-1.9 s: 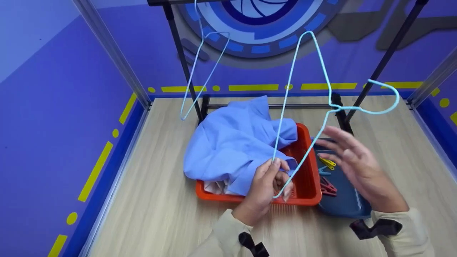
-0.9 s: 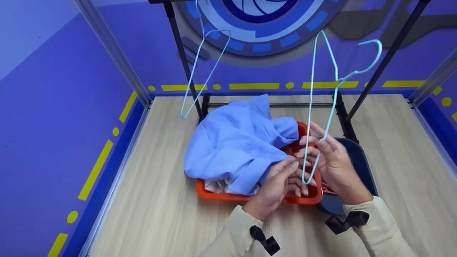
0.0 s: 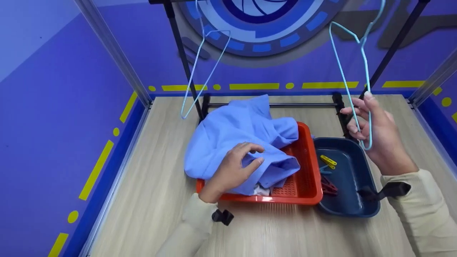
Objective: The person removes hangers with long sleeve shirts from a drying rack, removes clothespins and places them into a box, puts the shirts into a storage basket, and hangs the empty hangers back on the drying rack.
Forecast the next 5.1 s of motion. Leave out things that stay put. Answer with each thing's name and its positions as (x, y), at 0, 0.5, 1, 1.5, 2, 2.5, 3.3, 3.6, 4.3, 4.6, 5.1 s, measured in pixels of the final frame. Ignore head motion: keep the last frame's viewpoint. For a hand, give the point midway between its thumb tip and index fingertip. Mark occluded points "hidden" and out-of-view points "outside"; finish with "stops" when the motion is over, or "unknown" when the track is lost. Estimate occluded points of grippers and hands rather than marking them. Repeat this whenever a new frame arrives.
light teal wire hanger: (355, 68) (351, 60) (350, 46) (344, 48) (340, 56) stops
light blue long sleeve shirt: (239, 141) (239, 141) (240, 143) (240, 143) (240, 143) (242, 140) (249, 139) (249, 138) (244, 135) (244, 137) (238, 134)
left hand: (267, 158) (263, 160) (265, 167) (266, 174) (264, 169) (261, 160) (257, 142) (255, 141) (268, 147) (282, 154) (276, 146)
right hand: (357, 100) (356, 90) (355, 77) (350, 76) (348, 88) (316, 132) (284, 171) (285, 167) (277, 150) stops

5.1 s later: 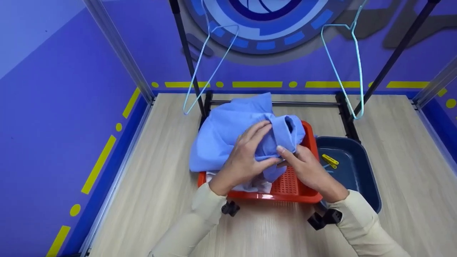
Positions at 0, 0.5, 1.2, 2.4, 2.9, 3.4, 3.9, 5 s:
light blue long sleeve shirt: (241, 131) (244, 133) (245, 133) (246, 134) (261, 131) stops
left hand: (279, 144) (284, 154) (281, 158) (277, 145) (241, 123) (280, 151) (275, 138) (266, 133)
right hand: (278, 148) (267, 164) (271, 169) (268, 146) (297, 138) (290, 139) (273, 147) (318, 169)

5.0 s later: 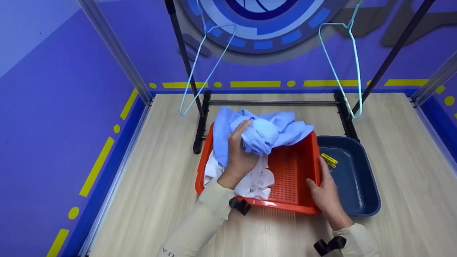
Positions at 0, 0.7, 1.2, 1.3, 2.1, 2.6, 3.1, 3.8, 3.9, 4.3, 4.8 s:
light blue long sleeve shirt: (260, 133) (258, 132) (263, 130) (262, 129) (250, 124) (253, 152) (251, 156) (258, 151) (259, 152) (268, 148) (268, 147)
left hand: (264, 133) (265, 133) (275, 126) (275, 124) (252, 121) (240, 147) (243, 149) (234, 132) (234, 133) (238, 138) (242, 120)

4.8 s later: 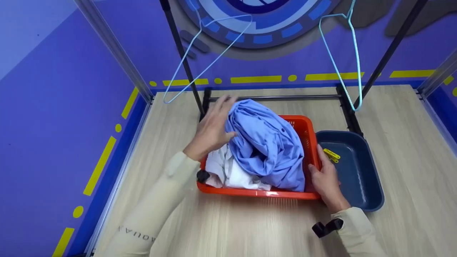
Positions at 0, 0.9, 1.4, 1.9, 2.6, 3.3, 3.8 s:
light blue long sleeve shirt: (267, 144) (277, 146) (278, 146) (273, 148) (272, 149) stops
left hand: (241, 117) (282, 168) (282, 164) (264, 122) (250, 133) (243, 154) (239, 159)

